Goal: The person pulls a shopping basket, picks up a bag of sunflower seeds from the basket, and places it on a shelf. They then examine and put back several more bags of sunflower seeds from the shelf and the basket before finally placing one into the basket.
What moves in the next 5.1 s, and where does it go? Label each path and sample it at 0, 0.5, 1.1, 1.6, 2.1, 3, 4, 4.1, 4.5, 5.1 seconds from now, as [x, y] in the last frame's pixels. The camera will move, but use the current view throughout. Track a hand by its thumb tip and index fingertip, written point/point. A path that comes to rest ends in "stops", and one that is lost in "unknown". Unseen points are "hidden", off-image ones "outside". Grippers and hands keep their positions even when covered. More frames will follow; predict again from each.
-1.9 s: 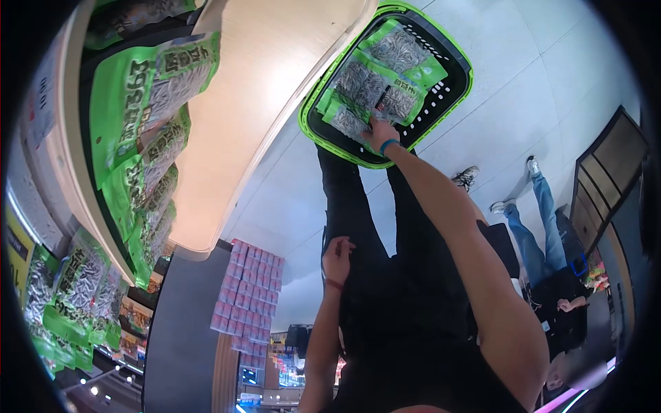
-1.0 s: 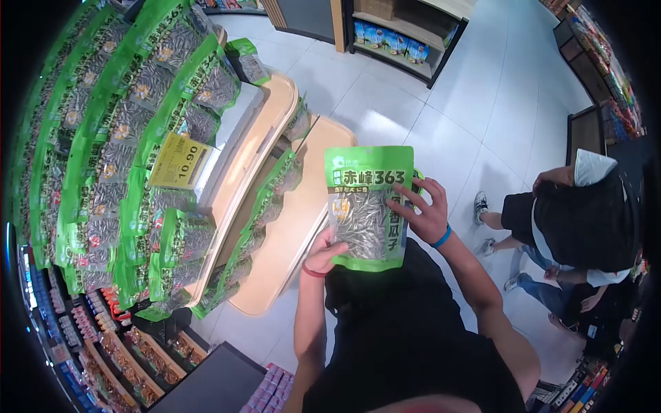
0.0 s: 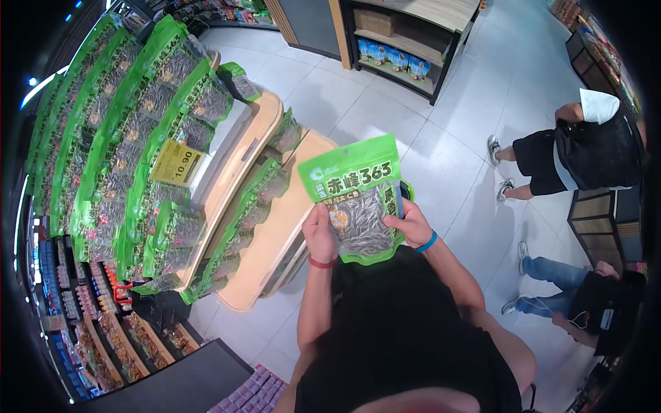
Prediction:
green bag of sunflower seeds: [355, 200] [378, 211] [389, 215] [382, 221] [367, 238] [343, 250] [353, 237] [353, 235] [354, 235] [352, 242]
left hand: [321, 205]/[336, 197] [345, 208]/[356, 221] [355, 212]/[365, 221] [352, 219]/[361, 226] [339, 247]/[353, 262] [315, 262]/[335, 275] [321, 247]/[338, 264] [322, 245]/[337, 265] [321, 246]/[337, 264] [320, 251]/[337, 268]
right hand: [384, 219]/[378, 200] [404, 210]/[394, 203] [421, 196]/[403, 202] [410, 195]/[393, 201] [390, 207]/[375, 216] unknown

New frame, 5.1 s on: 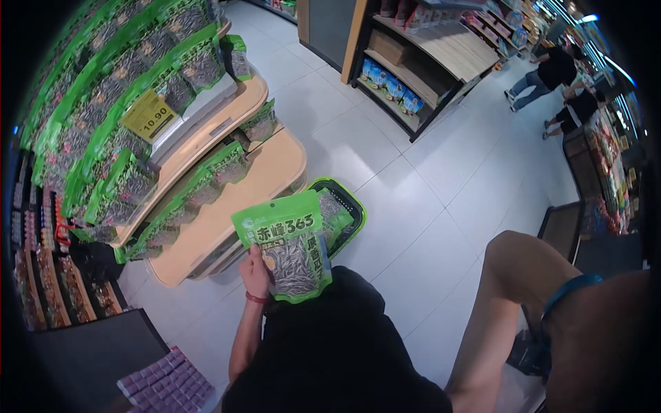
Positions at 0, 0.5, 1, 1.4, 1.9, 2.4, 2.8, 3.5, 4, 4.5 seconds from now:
green bag of sunflower seeds: [287, 248] [287, 247] [283, 250] [282, 250] [281, 252] [282, 249] [288, 229] [293, 231] [288, 230] [269, 234]
left hand: [253, 247]/[265, 269] [251, 251]/[262, 273] [249, 252]/[261, 272] [246, 254]/[260, 274] [246, 256]/[260, 276] [248, 253]/[261, 274] [247, 238]/[271, 235] [257, 231]/[273, 226] [291, 261]/[282, 242] [278, 265]/[266, 249]

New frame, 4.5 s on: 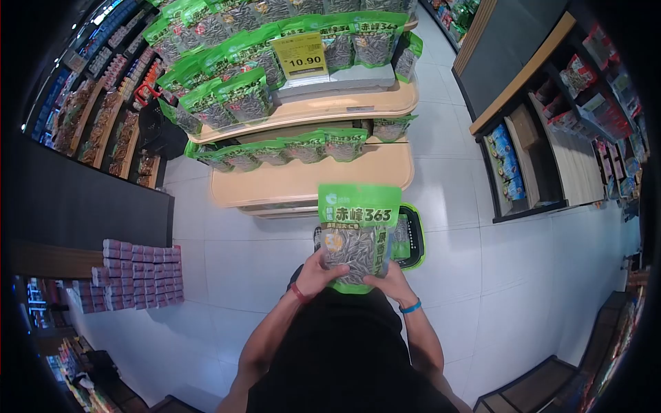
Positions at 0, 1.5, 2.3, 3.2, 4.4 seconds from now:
green bag of sunflower seeds: [356, 236] [392, 149] [384, 148] [382, 143] [389, 142]
left hand: [348, 268]/[344, 247] [279, 247]/[281, 250] [272, 229]/[276, 232] [269, 246]/[274, 248] [279, 280]/[283, 280]
right hand: [364, 282]/[364, 259] [399, 137]/[402, 139] [390, 134]/[388, 133] [394, 132]/[394, 133] [330, 215]/[331, 212]

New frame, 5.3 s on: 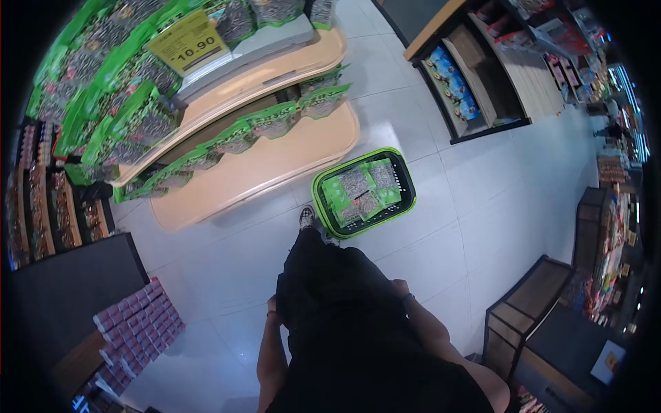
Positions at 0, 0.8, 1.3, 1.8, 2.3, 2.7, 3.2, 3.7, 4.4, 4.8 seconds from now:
green bag of sunflower seeds: [350, 195] [350, 195] [348, 193] [352, 190] [365, 218] [372, 236] [353, 260] [318, 270] [183, 280] [167, 279]
left hand: [284, 296]/[283, 296] [305, 246]/[301, 239] [305, 259]/[299, 247] [310, 255]/[305, 247] [315, 228]/[307, 214] [350, 230]/[363, 214] [352, 277]/[343, 260] [310, 302]/[302, 292] [207, 318]/[203, 302] [180, 309]/[182, 297]
right hand: [388, 282]/[388, 285] [364, 249]/[363, 256] [353, 194]/[359, 205] [355, 191]/[358, 198] [374, 216]/[370, 217] [390, 221]/[376, 223] [377, 267]/[365, 235] [338, 282]/[318, 266] [208, 296]/[198, 273] [186, 289]/[186, 273]

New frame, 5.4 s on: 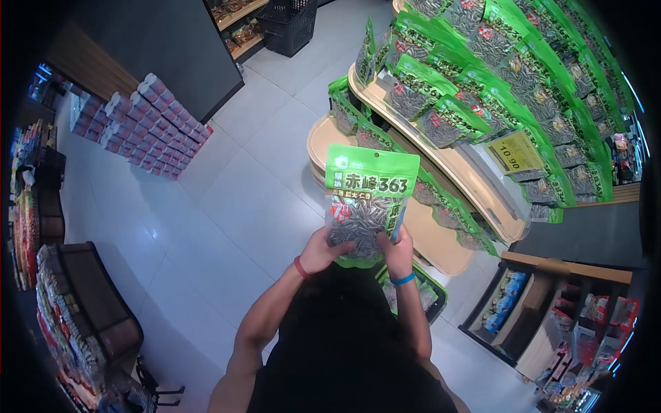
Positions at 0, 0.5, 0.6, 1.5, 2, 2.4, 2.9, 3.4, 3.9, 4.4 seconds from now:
green bag of sunflower seeds: [367, 205] [373, 213] [377, 233] [389, 237] [342, 168] [335, 140] [336, 129] [336, 127] stops
left hand: [354, 246]/[354, 225] [368, 248]/[366, 232] [365, 259]/[364, 244] [382, 239]/[377, 230] [329, 160]/[326, 152] [324, 131]/[323, 127] [322, 117]/[322, 115] [323, 114]/[324, 111] [322, 117]/[322, 110] [292, 163]/[291, 167]
right hand: [377, 234]/[383, 219] [392, 239]/[395, 221] [392, 253]/[391, 237] [408, 251]/[407, 236] [352, 176]/[354, 163] [343, 145]/[348, 139] [343, 135]/[349, 132] [343, 132]/[351, 131] [346, 149]/[352, 150] [353, 258]/[350, 257]

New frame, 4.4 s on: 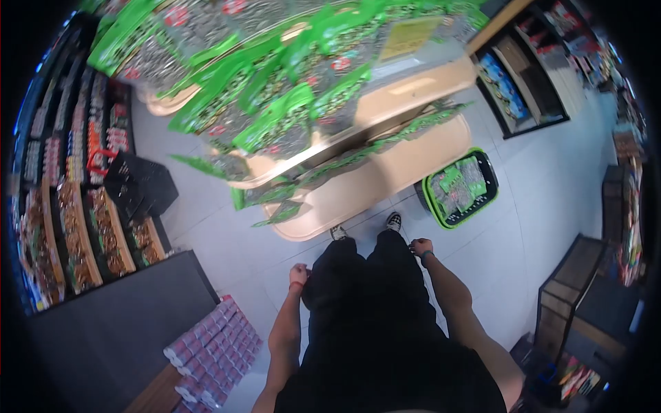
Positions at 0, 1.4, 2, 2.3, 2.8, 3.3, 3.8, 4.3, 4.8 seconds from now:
green bag of sunflower seeds: [458, 192] [458, 192] [458, 192] [458, 192] [455, 187] [457, 194] [474, 196] [458, 165] [436, 171]
left hand: [303, 264]/[305, 265] [424, 200]/[420, 204] [435, 232]/[432, 234] [439, 248]/[436, 250] [433, 251]/[431, 254] [433, 245]/[432, 247] [456, 199]/[462, 205] [454, 203]/[453, 187] [438, 211]/[434, 193]
right hand: [412, 242]/[410, 243] [472, 255]/[468, 258] [477, 207]/[476, 208] [466, 188]/[472, 187] [459, 195]/[469, 191] [462, 195]/[463, 198] [482, 209]/[479, 205] [469, 202]/[469, 181] [450, 205]/[450, 178]

